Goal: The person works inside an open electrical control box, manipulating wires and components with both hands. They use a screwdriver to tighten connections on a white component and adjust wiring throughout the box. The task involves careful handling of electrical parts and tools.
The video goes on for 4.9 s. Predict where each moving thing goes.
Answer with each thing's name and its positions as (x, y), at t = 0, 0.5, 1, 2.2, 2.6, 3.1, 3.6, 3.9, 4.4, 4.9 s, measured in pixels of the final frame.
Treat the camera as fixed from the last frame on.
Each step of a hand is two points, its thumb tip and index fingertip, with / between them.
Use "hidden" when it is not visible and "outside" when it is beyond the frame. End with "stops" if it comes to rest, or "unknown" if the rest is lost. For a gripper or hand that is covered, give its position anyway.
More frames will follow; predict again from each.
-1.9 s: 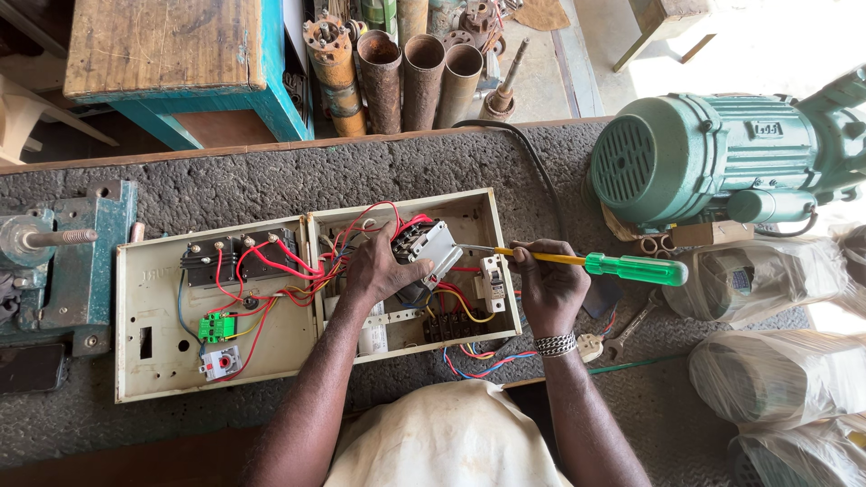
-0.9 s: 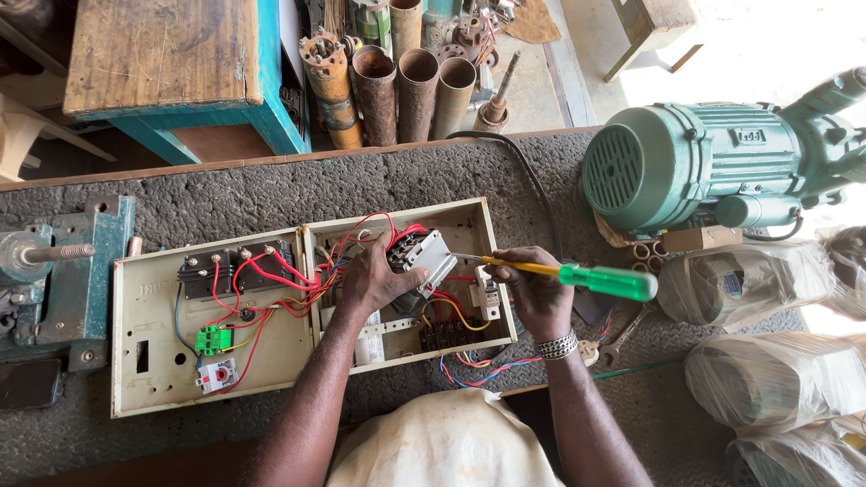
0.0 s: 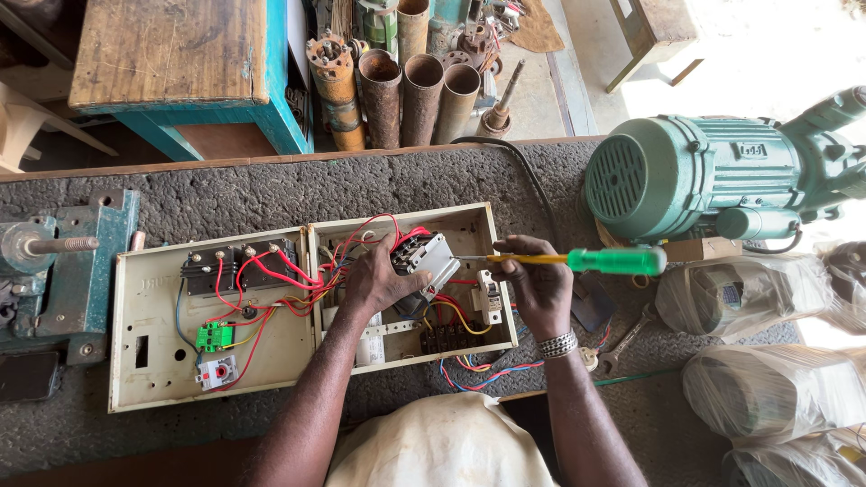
green-handled screwdriver with yellow shaft: (558, 258) (561, 262) (560, 262) (565, 265) (564, 263) (562, 260) (562, 245) (556, 229) (557, 224) (557, 218)
right hand: (509, 264)/(513, 249) (512, 261)/(513, 251) (510, 260)/(516, 252) (516, 261)/(522, 255) (513, 253)/(522, 248) (512, 250)/(522, 247) (512, 238)/(517, 229) (507, 231)/(508, 222) (507, 227)/(509, 221) (511, 233)/(511, 217)

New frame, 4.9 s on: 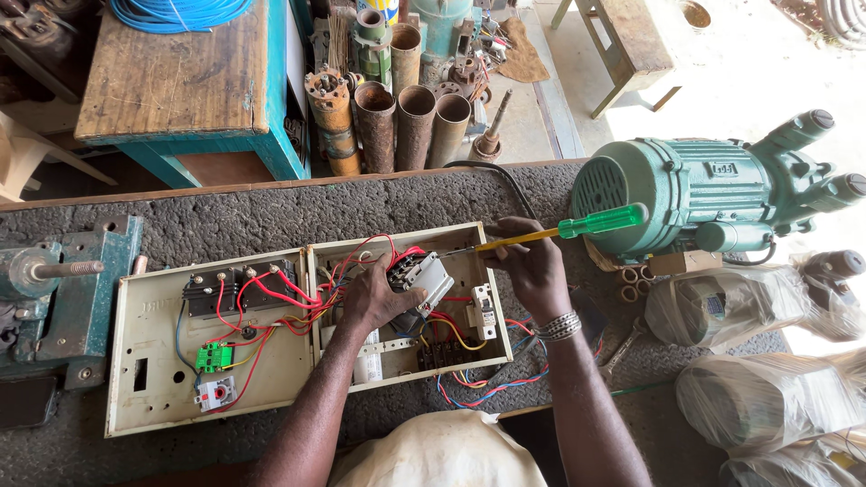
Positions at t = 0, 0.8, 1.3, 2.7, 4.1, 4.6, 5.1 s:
green-handled screwdriver with yellow shaft: (544, 234) (542, 228) (545, 233) (559, 245) (543, 258) (549, 250) (546, 249)
left hand: (427, 296)/(398, 264) (427, 297)/(392, 254) stops
right hand: (501, 249)/(501, 234) (504, 241)/(502, 226) (505, 241)/(510, 226) (527, 243)/(529, 240) (507, 255)/(512, 250) (518, 250)/(520, 240) (511, 249)/(513, 245)

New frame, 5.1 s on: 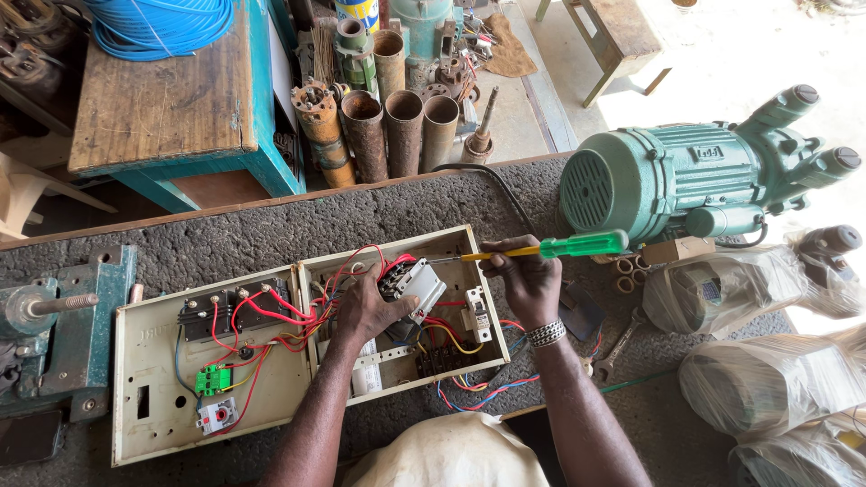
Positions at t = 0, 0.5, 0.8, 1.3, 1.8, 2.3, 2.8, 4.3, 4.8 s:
green-handled screwdriver with yellow shaft: (529, 250) (526, 248) (527, 248) (530, 243) (523, 296) (508, 304) (508, 306) (505, 316) (507, 320)
left hand: (420, 305)/(378, 261) (419, 304)/(378, 263) (419, 304)/(376, 262) (419, 306)/(379, 261) (415, 306)/(388, 272) stops
right hand: (494, 253)/(495, 248) (496, 253)/(491, 244) (494, 253)/(492, 245) (496, 243)/(498, 248) (487, 298)/(488, 289) (471, 307)/(473, 299) (470, 309)/(472, 302) (467, 315)/(469, 313) (469, 319)/(473, 319)

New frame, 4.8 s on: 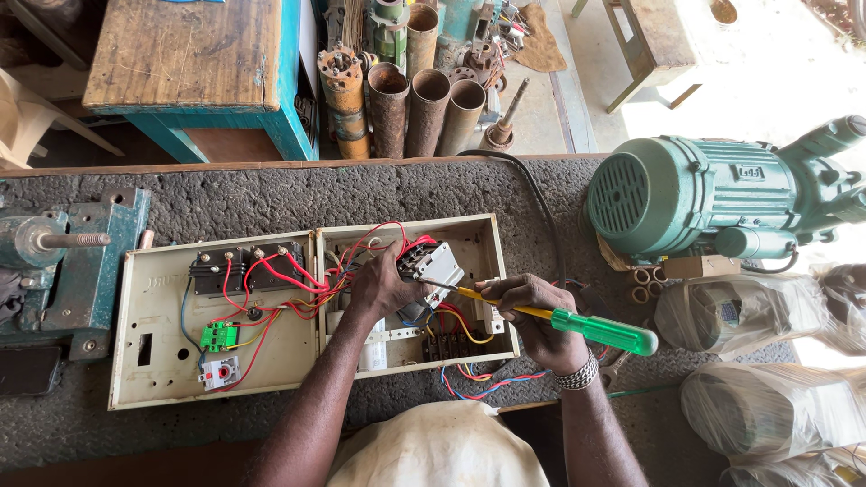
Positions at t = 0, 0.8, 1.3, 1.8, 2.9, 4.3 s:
green-handled screwdriver with yellow shaft: (537, 313) (538, 312) (541, 302) (539, 302) (528, 295) (519, 348)
right hand: (498, 307)/(503, 307) (500, 306)/(506, 308) (501, 301)/(504, 300) (499, 302)/(504, 295) (494, 291)/(492, 284) (517, 397)/(514, 360)

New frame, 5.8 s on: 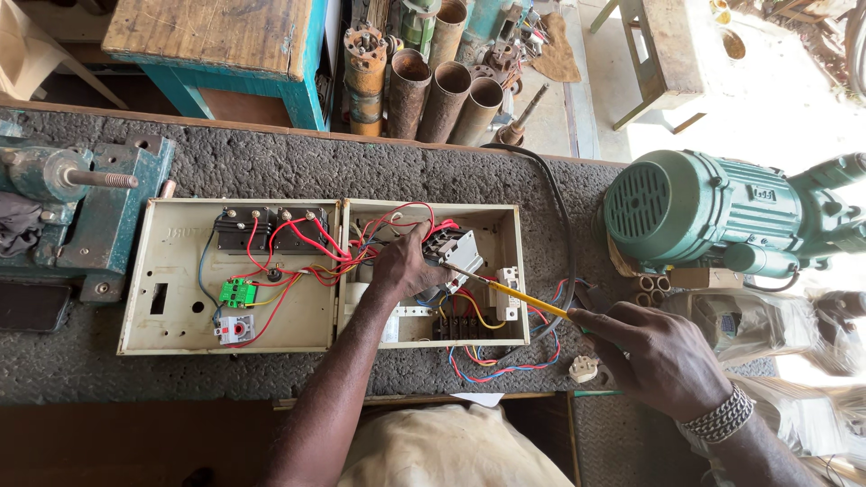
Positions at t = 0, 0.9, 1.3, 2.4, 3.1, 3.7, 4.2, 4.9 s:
green-handled screwdriver with yellow shaft: (553, 311) (555, 291) (553, 294) (562, 333) (559, 333) (564, 335) (558, 347) (561, 339)
right hand: (594, 344)/(571, 309) (612, 326)/(561, 294) (605, 325)/(559, 300) (597, 369)/(584, 345) (595, 367)/(581, 342) (605, 376)/(573, 342) (588, 365)/(571, 351) (596, 361)/(579, 344)

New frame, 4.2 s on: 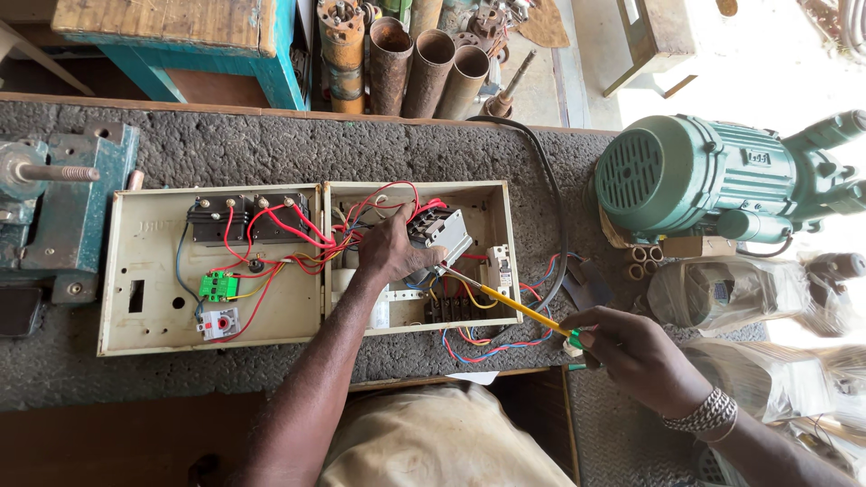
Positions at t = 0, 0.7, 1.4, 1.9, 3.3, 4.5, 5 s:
green-handled screwdriver with yellow shaft: (551, 325) (553, 317) (574, 294) (570, 300) (567, 300) (576, 270) (576, 268)
right hand: (582, 341)/(564, 328) (589, 338)/(571, 322) (597, 320)/(591, 294) (597, 327)/(591, 304) (593, 323)/(587, 303) (613, 312)/(583, 271) (608, 312)/(593, 275)

